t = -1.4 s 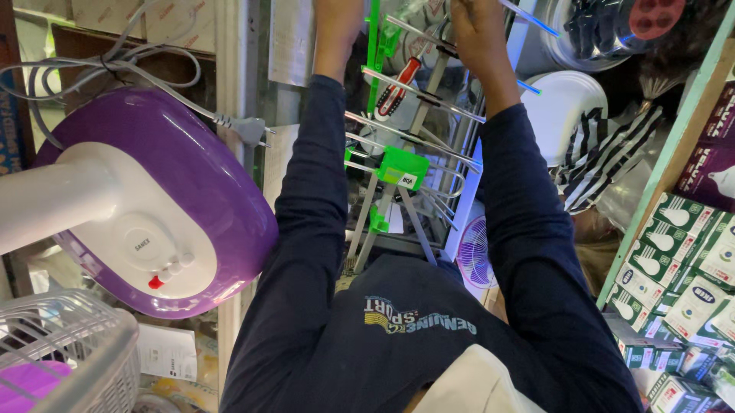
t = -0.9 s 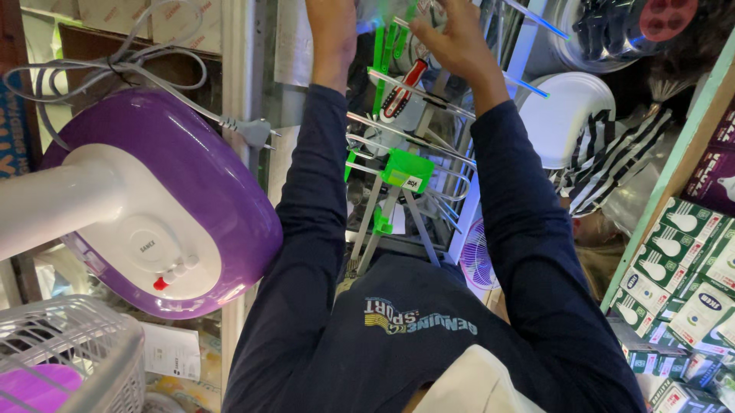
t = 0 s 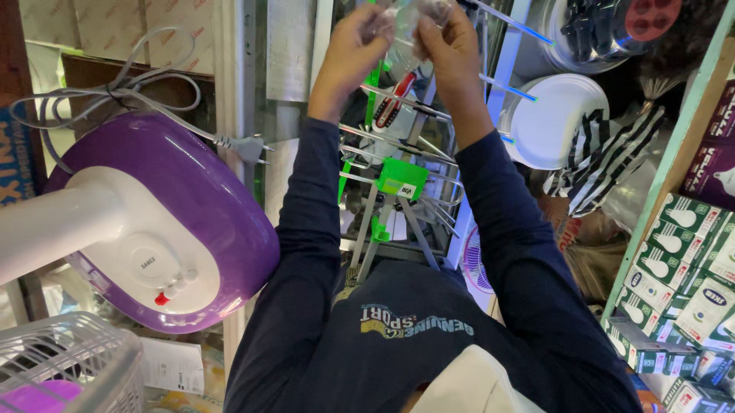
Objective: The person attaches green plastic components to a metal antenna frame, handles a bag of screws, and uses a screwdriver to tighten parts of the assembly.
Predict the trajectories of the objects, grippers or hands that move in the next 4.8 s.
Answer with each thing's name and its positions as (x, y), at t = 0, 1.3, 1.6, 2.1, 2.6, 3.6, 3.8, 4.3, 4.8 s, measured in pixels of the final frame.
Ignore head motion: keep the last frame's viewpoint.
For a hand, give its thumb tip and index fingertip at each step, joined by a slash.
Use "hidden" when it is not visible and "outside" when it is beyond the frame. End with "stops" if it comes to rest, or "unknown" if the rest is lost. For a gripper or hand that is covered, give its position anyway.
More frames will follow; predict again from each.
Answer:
clear plastic bag: (407, 31) (413, 41) (439, 47) (439, 68) (441, 67) (413, 78) (407, 85) (424, 121) (424, 144)
left hand: (394, 33)/(393, 21) (342, 68)/(346, 64) (344, 67)/(346, 60) (344, 68)/(345, 65) (334, 61)/(340, 51) (321, 63)/(332, 65) (294, 72)/(311, 55) (358, 112)/(371, 88) (364, 141)/(373, 115)
right hand: (425, 20)/(422, 13) (501, 37)/(510, 24) (541, 55)/(580, 38) (559, 74)/(552, 73) (557, 88)/(539, 74) (519, 77)/(515, 75) (505, 94)/(500, 91) (488, 123)/(479, 122) (479, 138)/(471, 134)

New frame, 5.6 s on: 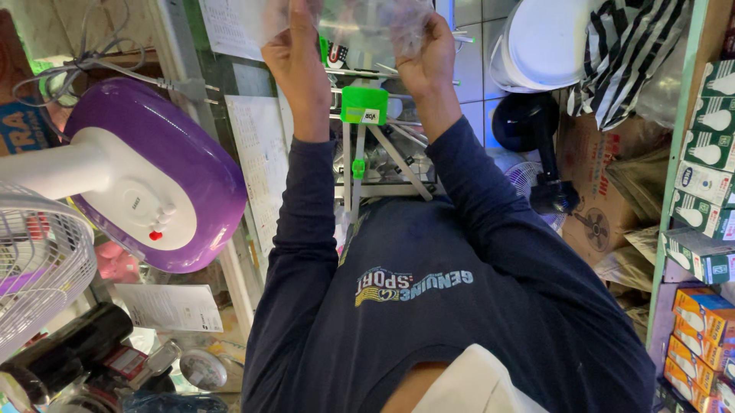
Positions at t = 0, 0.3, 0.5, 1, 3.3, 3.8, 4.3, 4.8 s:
clear plastic bag: (358, 21) (367, 23) (366, 29) (364, 32) (350, 37) (355, 37) (360, 38) (373, 29)
left hand: (300, 26)/(309, 35) (316, 22)/(318, 4) (295, 16)/(302, 3) (275, 8)/outside (269, 13)/(275, 8) unknown
right hand: (429, 13)/(417, 7) (425, 16)/(412, 10) (430, 17)/(412, 13) (437, 21)/(417, 16) (417, 43)/(408, 9) (463, 20)/(403, 12) (445, 19)/(414, 10) (439, 12)/outside

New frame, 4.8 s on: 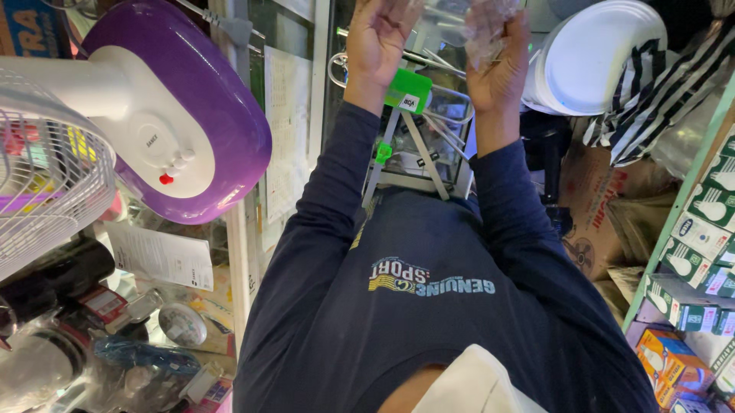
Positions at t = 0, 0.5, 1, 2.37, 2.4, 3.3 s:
clear plastic bag: (448, 21) (449, 16) (446, 20) (442, 31) (443, 31) (428, 31)
bunch of small metal screws: hidden hidden hidden (503, 46) (504, 46) (516, 53)
right hand: (524, 17)/outside (517, 10)/(513, 7) (531, 3)/(522, 11) (534, 19)/(514, 19) (536, 19)/(515, 20) (559, 25)/(540, 33)

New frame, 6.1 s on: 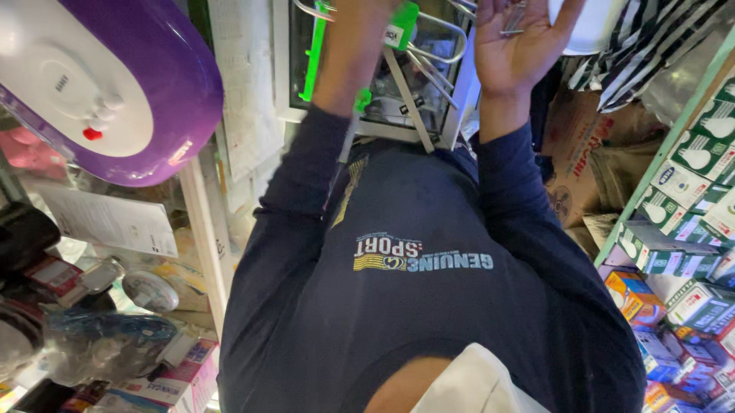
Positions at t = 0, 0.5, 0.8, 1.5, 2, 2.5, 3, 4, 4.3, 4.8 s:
bunch of small metal screws: (512, 21) (474, 70) (474, 105) (454, 174) (443, 167) (456, 137) (450, 121) (425, 119) (416, 122) (410, 127)
right hand: outside (533, 37)/(490, 27) (530, 76)/(489, 60) (498, 162)/(467, 135) (487, 186)/(449, 128) (479, 194)/(450, 116) (518, 144)/(480, 88) (434, 128)/(435, 119) (428, 129)/(427, 118) (419, 133)/(412, 113)

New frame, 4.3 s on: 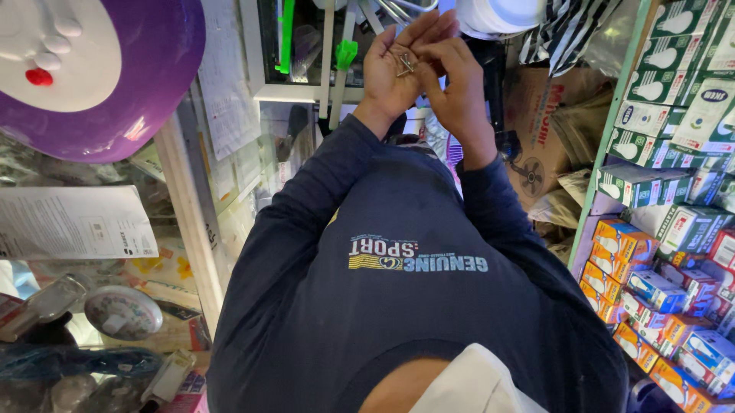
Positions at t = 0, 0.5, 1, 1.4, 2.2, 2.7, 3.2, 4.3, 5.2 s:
bunch of small metal screws: (404, 64) (400, 66) (405, 81) (403, 91) (379, 99) (374, 92) (378, 89) hidden hidden
left hand: (393, 26)/(435, 14) (384, 27)/(436, 9) (397, 37)/(449, 32) (404, 44)/(454, 46) (380, 70)/(420, 68) (371, 63)/(408, 60) (369, 56)/(393, 52) (307, 82)/(334, 71) (338, 94)/(327, 74)
right hand: (420, 67)/(418, 53) (410, 74)/(402, 48) (414, 88)/(412, 67) (413, 96)/(405, 78) (386, 110)/(380, 94) (380, 94)/(378, 80) (384, 82)/(383, 68) (403, 63)/(405, 57) (372, 84)/(367, 76)

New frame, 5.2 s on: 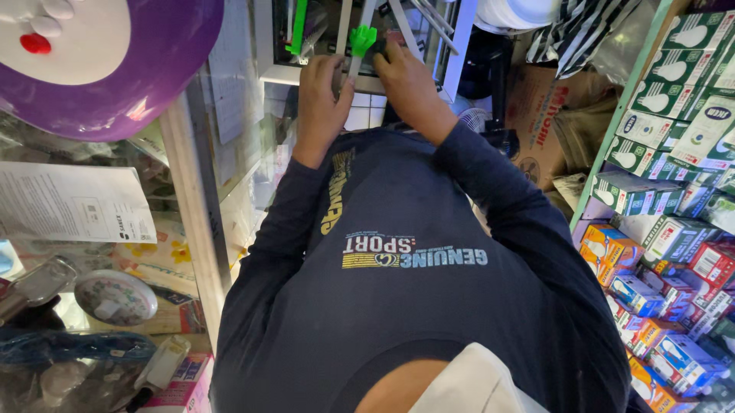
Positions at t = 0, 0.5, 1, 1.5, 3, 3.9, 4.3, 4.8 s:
short metal bar with black clips: (400, 16) (400, 16) (400, 16) (403, 23) (441, 54) (480, 23) (383, 22) (319, 23)
left hand: (351, 81)/(341, 58) (352, 75)/(342, 54) (345, 77)/(337, 54) (364, 66)/(348, 41) (343, 31)/(355, 24) (364, 64)/(346, 36) (375, 63)/(368, 50) (329, 54)/(325, 41)
right hand: (386, 72)/(381, 63) (386, 72)/(379, 62) (391, 62)/(383, 46) (415, 66)/(424, 48) (454, 71)/(450, 38) (485, 15)/(464, 22) (403, 31)/(387, 24) (372, 73)/(369, 48)

